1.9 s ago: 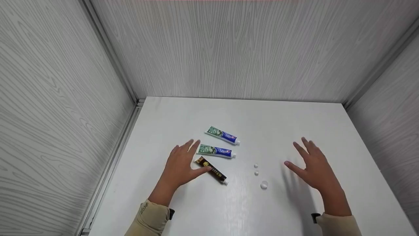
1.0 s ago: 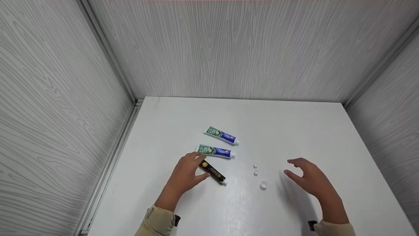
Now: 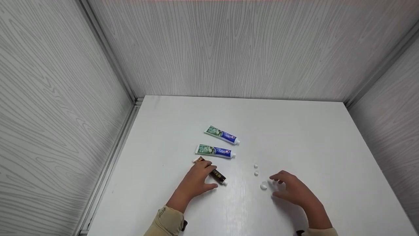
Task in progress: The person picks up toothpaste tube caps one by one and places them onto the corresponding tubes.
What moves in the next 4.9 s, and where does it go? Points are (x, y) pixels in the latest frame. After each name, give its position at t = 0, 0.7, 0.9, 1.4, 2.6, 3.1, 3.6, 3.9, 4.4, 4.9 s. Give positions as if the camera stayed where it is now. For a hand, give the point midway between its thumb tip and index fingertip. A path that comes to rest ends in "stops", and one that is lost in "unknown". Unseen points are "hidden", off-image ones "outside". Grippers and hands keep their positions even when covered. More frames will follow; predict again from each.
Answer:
black and gold toothpaste tube: (211, 170) (211, 171) (212, 170) (211, 170) (222, 163) (225, 159) stops
large white cap: (264, 186) (264, 186) (264, 187) (262, 184) (251, 163) (250, 160) stops
left hand: (214, 173) (217, 172) (218, 172) (220, 171) (234, 160) (237, 157) stops
right hand: (269, 183) (262, 184) (262, 185) (260, 182) (247, 161) (245, 159) (243, 156) (242, 155) (244, 154) (245, 156)

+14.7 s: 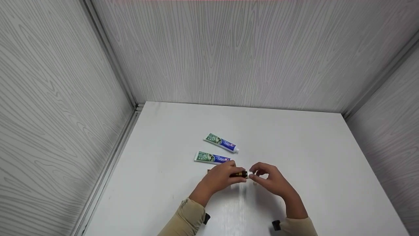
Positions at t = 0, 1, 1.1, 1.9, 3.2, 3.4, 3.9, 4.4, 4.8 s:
black and gold toothpaste tube: (227, 174) (227, 174) (227, 174) (227, 174) (227, 175) (226, 175) (226, 176) (222, 180) (219, 183)
large white cap: (250, 174) (250, 175) (250, 175) (251, 174) (250, 175) (250, 175) (249, 178) (244, 182) (240, 186)
left hand: (243, 173) (243, 174) (243, 174) (243, 173) (243, 174) (243, 175) (242, 176) (237, 180) (233, 184)
right hand: (246, 171) (244, 172) (244, 172) (245, 172) (244, 173) (244, 173) (245, 173) (250, 170) (255, 167)

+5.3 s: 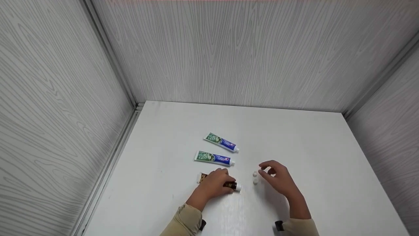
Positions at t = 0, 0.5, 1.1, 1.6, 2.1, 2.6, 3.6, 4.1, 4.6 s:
left hand: (232, 183) (232, 179) (226, 162) (223, 157) (223, 156) (222, 157) (222, 160) (224, 159) (229, 158)
right hand: (256, 165) (257, 166) (256, 170) (253, 175) (252, 177) (252, 177) (252, 177) (252, 175) (252, 173)

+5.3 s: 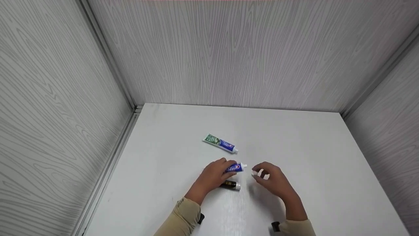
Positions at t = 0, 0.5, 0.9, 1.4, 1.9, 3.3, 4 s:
green and blue toothpaste tube: (227, 170) (229, 173) (229, 173) (230, 174) stops
left hand: (233, 165) (236, 168) (237, 169) (238, 171) (239, 171) stops

